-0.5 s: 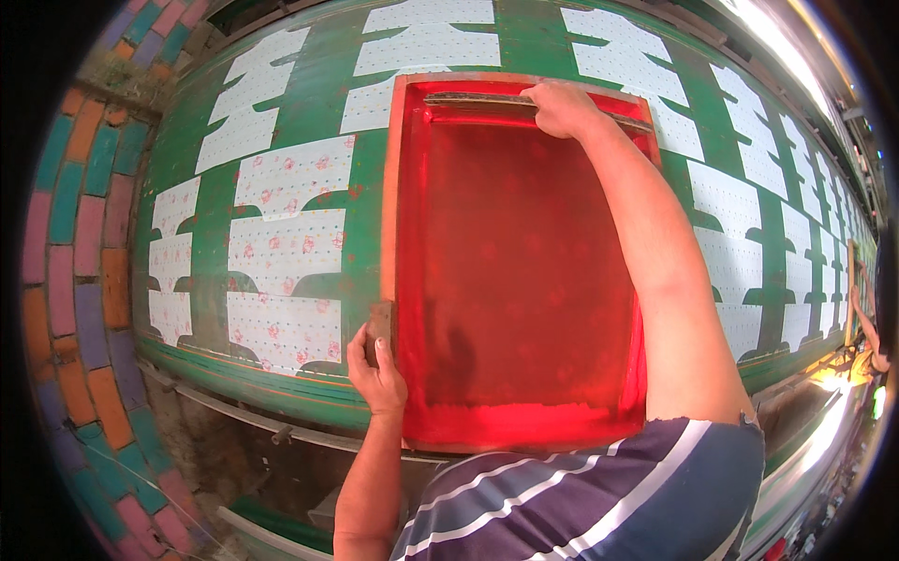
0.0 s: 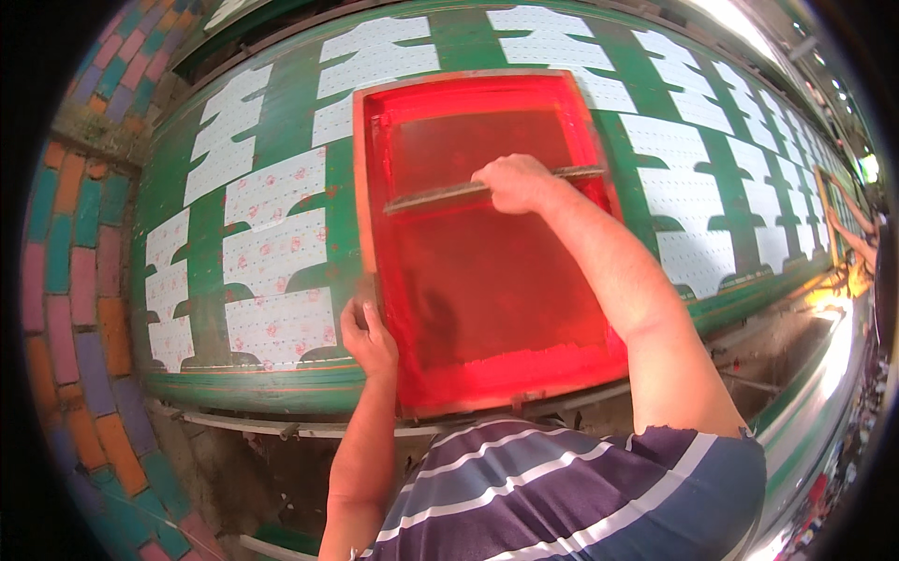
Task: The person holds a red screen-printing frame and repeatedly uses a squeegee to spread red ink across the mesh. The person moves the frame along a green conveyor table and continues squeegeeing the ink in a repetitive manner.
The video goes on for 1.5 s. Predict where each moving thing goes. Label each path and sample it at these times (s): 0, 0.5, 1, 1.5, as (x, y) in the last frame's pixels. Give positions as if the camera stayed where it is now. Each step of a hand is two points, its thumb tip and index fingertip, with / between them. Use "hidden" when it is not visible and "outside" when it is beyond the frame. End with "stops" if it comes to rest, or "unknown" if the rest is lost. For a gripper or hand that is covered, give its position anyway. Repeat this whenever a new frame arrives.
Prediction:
red screen-printing frame: (489, 241) (495, 247) (509, 247) (521, 244)
long wooden squeegee: (494, 187) (524, 348) (523, 374) (510, 361)
left hand: (367, 302)/(355, 298) (364, 289)/(358, 282) (354, 276)/(351, 274) (360, 282)/(345, 276)
right hand: (502, 192)/(484, 192) (527, 350)/(508, 342) (498, 412)/(502, 374) (626, 346)/(636, 324)

